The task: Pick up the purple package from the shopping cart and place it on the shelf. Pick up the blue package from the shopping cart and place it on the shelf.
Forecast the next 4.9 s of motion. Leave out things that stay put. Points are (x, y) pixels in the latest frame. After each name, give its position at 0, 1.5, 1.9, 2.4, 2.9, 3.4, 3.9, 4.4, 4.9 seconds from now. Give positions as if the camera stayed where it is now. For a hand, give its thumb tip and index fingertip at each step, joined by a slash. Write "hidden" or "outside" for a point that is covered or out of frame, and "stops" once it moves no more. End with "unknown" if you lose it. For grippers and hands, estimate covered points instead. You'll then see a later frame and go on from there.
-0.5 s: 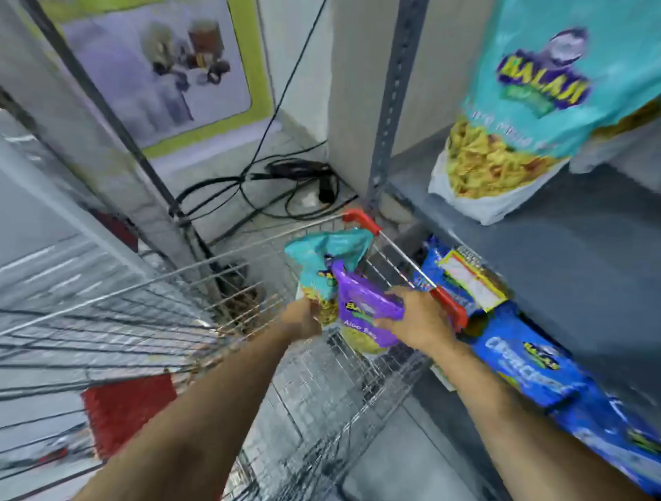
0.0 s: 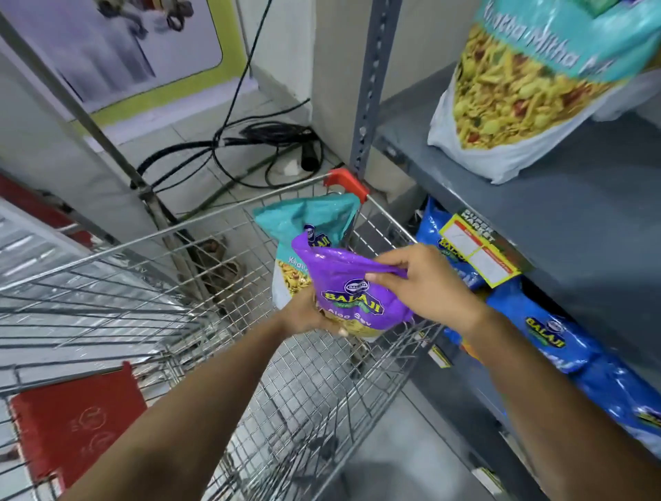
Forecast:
purple Balaji Aloo Sev pouch: (353, 292) outside outside stops
teal Balaji Khatta Mitha pouch: (305, 240) (305, 240) (305, 240) (305, 240) (306, 247) (314, 247) outside outside outside
left hand: (342, 337)/(345, 298) outside outside (291, 275)/(286, 268) (316, 308)/(300, 277) (322, 336)/(293, 283) outside outside (616, 229)/(569, 185)

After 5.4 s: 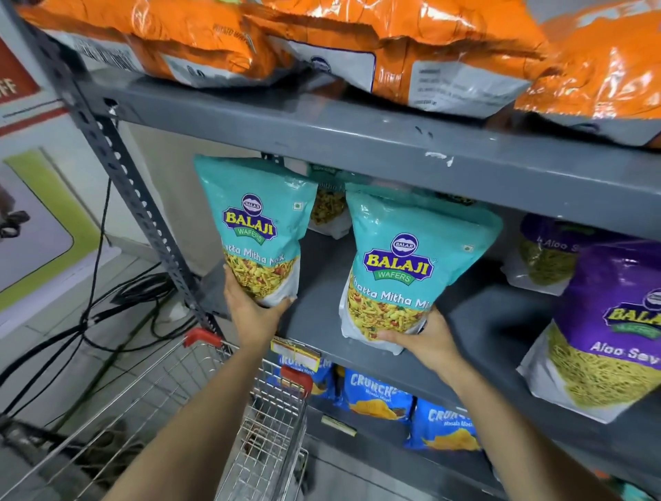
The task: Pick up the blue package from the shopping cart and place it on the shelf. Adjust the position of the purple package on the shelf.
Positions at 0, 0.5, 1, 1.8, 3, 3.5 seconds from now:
purple Balaji Aloo Sev pouch: (615, 331) (615, 331) (615, 331) (592, 326) (603, 337) (604, 336)
left hand: (293, 299)/(228, 265) (292, 303)/(224, 283) (561, 394)/(526, 361) (565, 411)/(528, 353) (544, 429)/(485, 354) (585, 446)/(534, 361)
right hand: (377, 337)/(398, 303) (392, 352)/(419, 297) outside outside outside outside

